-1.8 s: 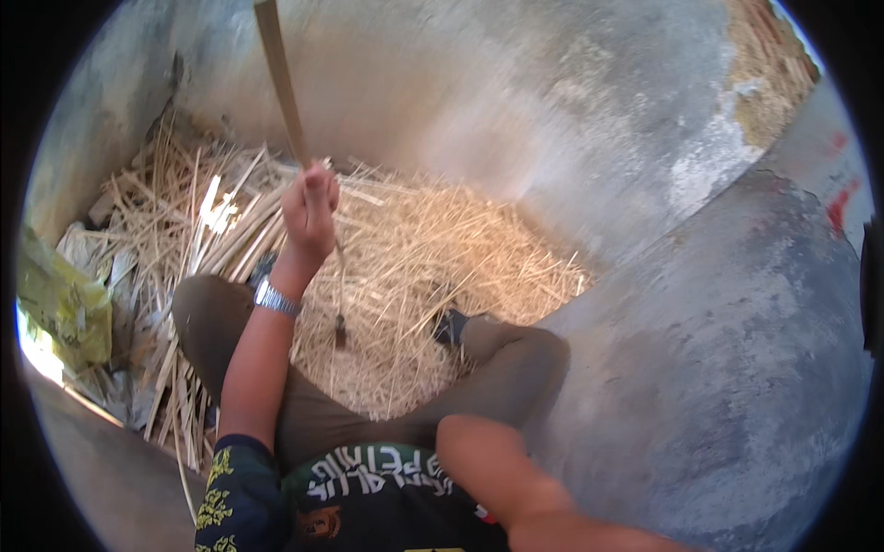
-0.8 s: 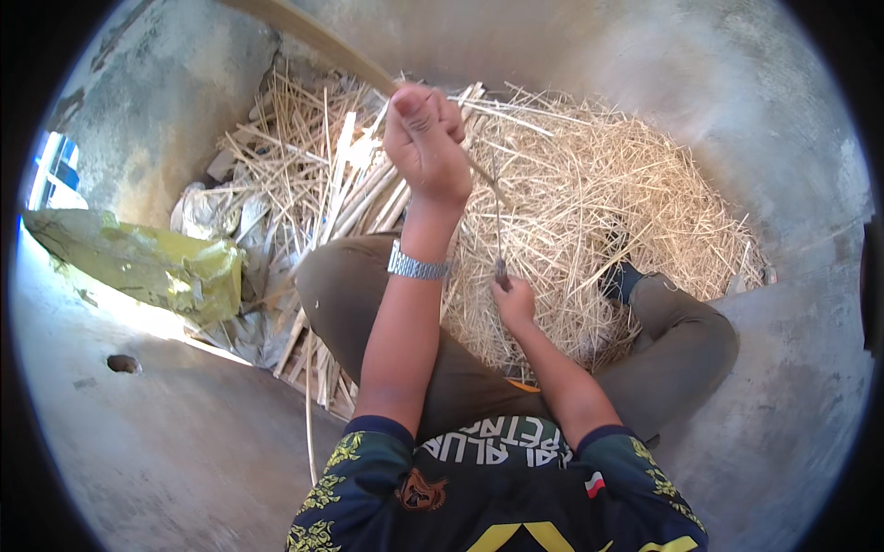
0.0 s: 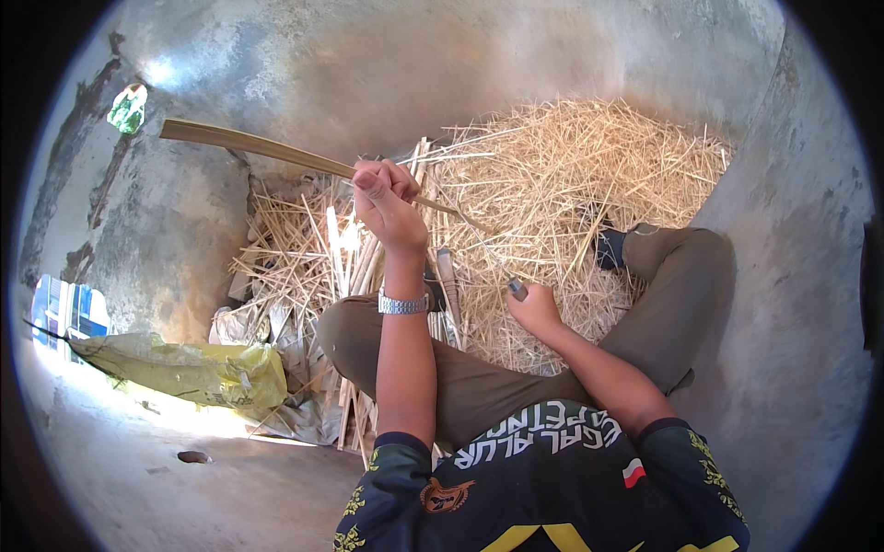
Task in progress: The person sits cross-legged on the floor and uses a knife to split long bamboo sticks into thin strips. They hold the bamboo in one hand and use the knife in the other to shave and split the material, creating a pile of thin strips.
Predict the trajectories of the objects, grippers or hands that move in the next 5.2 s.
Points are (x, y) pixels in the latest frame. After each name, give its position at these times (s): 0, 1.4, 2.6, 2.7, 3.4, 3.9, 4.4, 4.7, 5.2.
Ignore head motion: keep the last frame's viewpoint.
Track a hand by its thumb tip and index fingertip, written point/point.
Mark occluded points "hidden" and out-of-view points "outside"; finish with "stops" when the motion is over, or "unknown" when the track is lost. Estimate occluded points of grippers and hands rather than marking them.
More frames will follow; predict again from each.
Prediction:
long bamboo strip: (367, 178) (356, 210) (298, 354) (304, 353) (292, 296) (304, 212) (311, 206) (328, 198) (330, 204)
long knife: (492, 262) (472, 247) (475, 228) (473, 230) (522, 238) (522, 243) (482, 231) (448, 253) (455, 252)
left hand: (354, 175)/(388, 186) (319, 220)/(365, 221) (162, 465)/(209, 441) (161, 469)/(204, 447) (175, 369)/(231, 335) (282, 221)/(319, 209) (278, 206)/(312, 195) (298, 191)/(327, 199) (295, 197)/(334, 204)
right hand: (510, 296)/(521, 305) (506, 294)/(511, 300) (506, 286)/(511, 288) (502, 290)/(508, 291) (520, 286)/(525, 288) (516, 289)/(521, 289) (491, 293)/(501, 307) (477, 313)/(489, 325) (494, 311)/(508, 320)

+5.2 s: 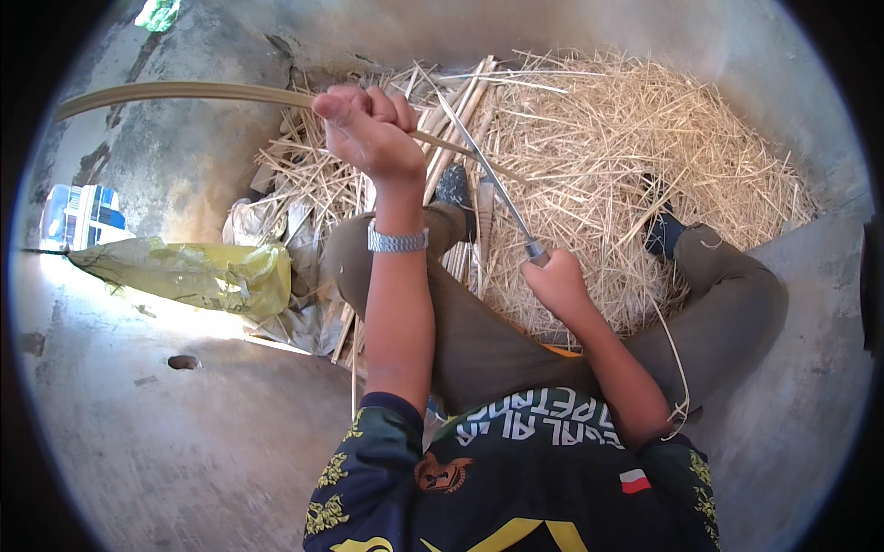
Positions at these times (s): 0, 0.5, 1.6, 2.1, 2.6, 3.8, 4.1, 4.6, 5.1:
long bamboo strip: (354, 113) (382, 101) (365, 97) (351, 96) (367, 102) (316, 189) (350, 184) (307, 285) (302, 243)
long knife: (500, 190) (514, 200) (588, 169) (516, 197) (534, 204) (509, 188) (508, 164) (529, 194) (555, 167)
left hand: (305, 103)/(360, 113) (353, 89)/(402, 104) (357, 91)/(395, 101) (344, 87)/(385, 101) (372, 101)/(410, 109) (263, 152)/(327, 194) (300, 140)/(365, 184) (142, 338)/(236, 369) (165, 267)/(238, 298)
right hand: (527, 267)/(539, 281) (539, 273)/(549, 288) (536, 255)/(541, 269) (527, 259)/(543, 278) (547, 256)/(556, 268) (532, 255)/(539, 264) (526, 241)/(533, 249) (540, 250)/(548, 258) (539, 243)/(547, 250)

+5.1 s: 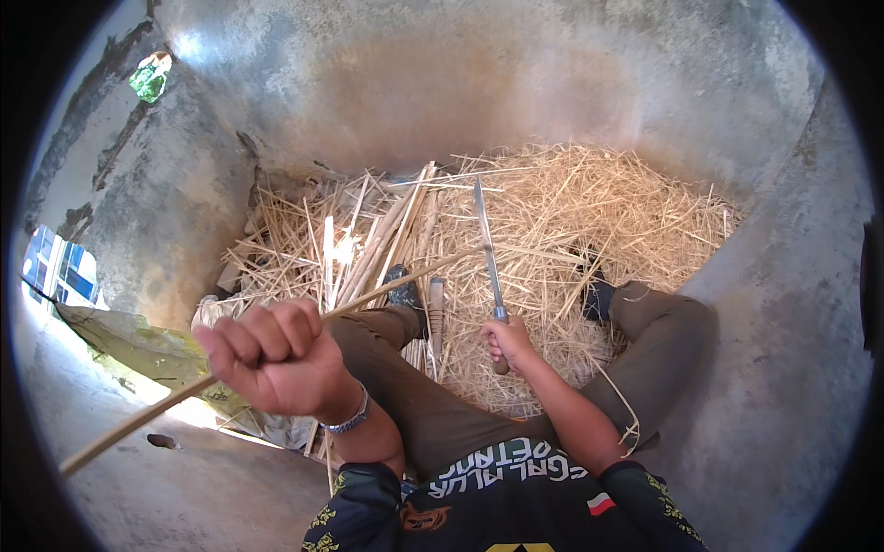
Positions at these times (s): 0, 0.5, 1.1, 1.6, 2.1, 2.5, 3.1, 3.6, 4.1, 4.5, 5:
long bamboo strip: (301, 328) (301, 337) (295, 325) (279, 358) (281, 366) (271, 426) (290, 306) (319, 238) (342, 225) (346, 221) (344, 228)
long knife: (490, 262) (429, 278) (518, 261) (511, 255) (520, 271) (537, 258) (547, 242) (490, 306) (514, 286) (482, 308) (471, 315)
left hand: (197, 334)/(252, 365) (214, 348)/(273, 371) (193, 342)/(239, 365) (180, 385)/(224, 405) (179, 396)/(225, 420) (159, 465)/(206, 481) (227, 301)/(274, 312) (304, 243)/(347, 240) (322, 221)/(359, 237) (330, 222)/(366, 236) (331, 224)/(367, 239)
right hand: (483, 329)/(491, 334) (479, 335)/(485, 334) (511, 306)/(518, 316) (508, 309)/(512, 319) (521, 311)/(526, 315) (532, 300)/(534, 303) (529, 282)/(536, 292) (496, 368)/(508, 379) (491, 359)/(503, 376) (495, 368)/(510, 380) (487, 375)/(504, 383)

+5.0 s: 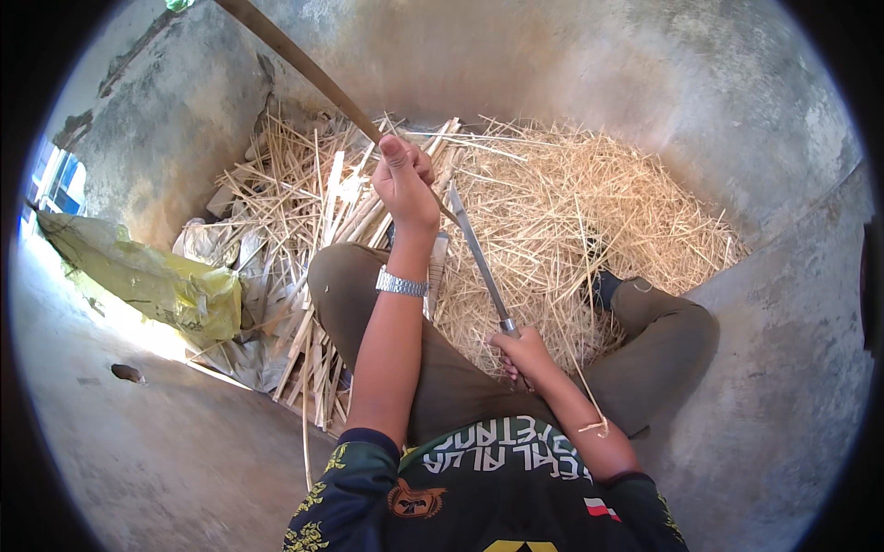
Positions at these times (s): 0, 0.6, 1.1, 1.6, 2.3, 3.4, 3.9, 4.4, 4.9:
long bamboo strip: (389, 148) (435, 124) (424, 125) (408, 135) (414, 132) (411, 129) (431, 127) (414, 132) (407, 130)
long knife: (485, 273) (551, 244) (502, 266) (512, 262) (567, 249) (530, 250) (505, 269) (492, 265) (509, 252)
left hand: (380, 139)/(409, 167) (425, 101)/(448, 135) (415, 113)/(439, 145) (396, 112)/(426, 139) (400, 107)/(429, 134) (400, 108)/(430, 133) (431, 111)/(459, 120) (409, 107)/(441, 120) (393, 108)/(423, 130)
right hand: (490, 339)/(506, 350) (525, 314)/(533, 328) (501, 333)/(509, 347) (509, 328)/(519, 341) (523, 318)/(529, 330) (520, 319)/(524, 332) (512, 326)/(523, 340) (499, 315)/(506, 323) (507, 311)/(513, 324)

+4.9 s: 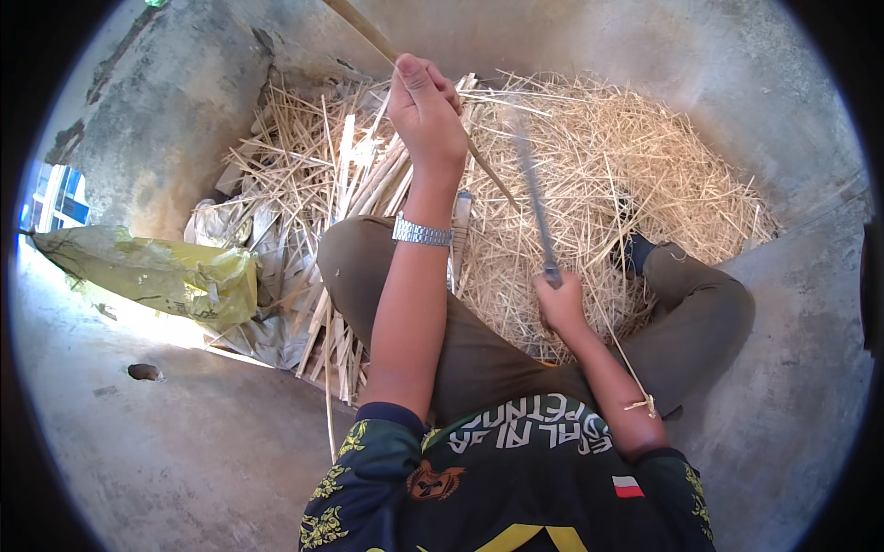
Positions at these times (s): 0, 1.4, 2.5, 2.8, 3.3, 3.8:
long bamboo strip: (418, 86) (414, 88) (421, 85) (417, 90) (402, 91) (400, 87)
long knife: (537, 214) (531, 237) (536, 214) (540, 212) (554, 178) (537, 246)
left hand: (400, 61)/(438, 85) (396, 64)/(432, 88) (403, 63)/(434, 88) (393, 60)/(425, 87) (379, 64)/(414, 87) (378, 61)/(411, 87)
right hand: (536, 278)/(543, 292) (535, 282)/(547, 282) (542, 270)/(548, 282) (539, 272)/(544, 283) (549, 246)/(554, 256) (546, 289)/(553, 293)

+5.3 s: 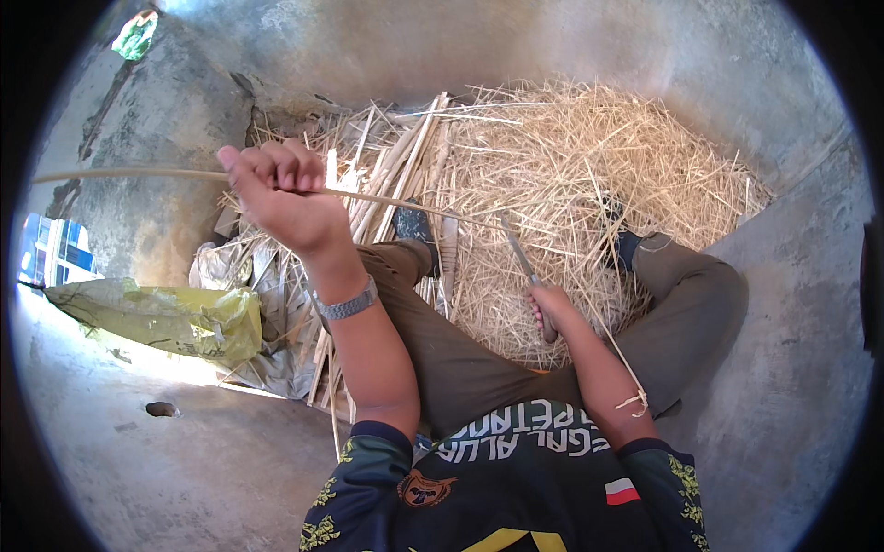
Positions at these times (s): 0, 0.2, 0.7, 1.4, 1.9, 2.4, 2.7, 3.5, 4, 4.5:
long bamboo strip: (276, 184) (254, 206) (273, 214) (297, 191) (287, 199) (300, 195) (297, 195) (293, 212) (299, 204) (300, 191)
long knife: (525, 265) (522, 266) (521, 268) (519, 266) (517, 266) (519, 266) (519, 267) (518, 269) (517, 269) (475, 245)
left hand: (218, 158)/(265, 181) (185, 191)/(234, 208) (173, 225)/(259, 215) (225, 190)/(298, 190) (219, 196)/(287, 195) (229, 193)/(300, 194) (231, 190)/(299, 194) (217, 213)/(287, 217) (223, 195)/(288, 203) (233, 188)/(303, 197)
right hand: (528, 294)/(533, 301) (525, 299)/(529, 305) (524, 303)/(527, 307) (529, 299)/(533, 309) (527, 301)/(534, 305) (528, 299)/(536, 303) (527, 300)/(534, 307) (526, 300)/(534, 307) (524, 298)/(531, 309) (494, 271)/(505, 277)

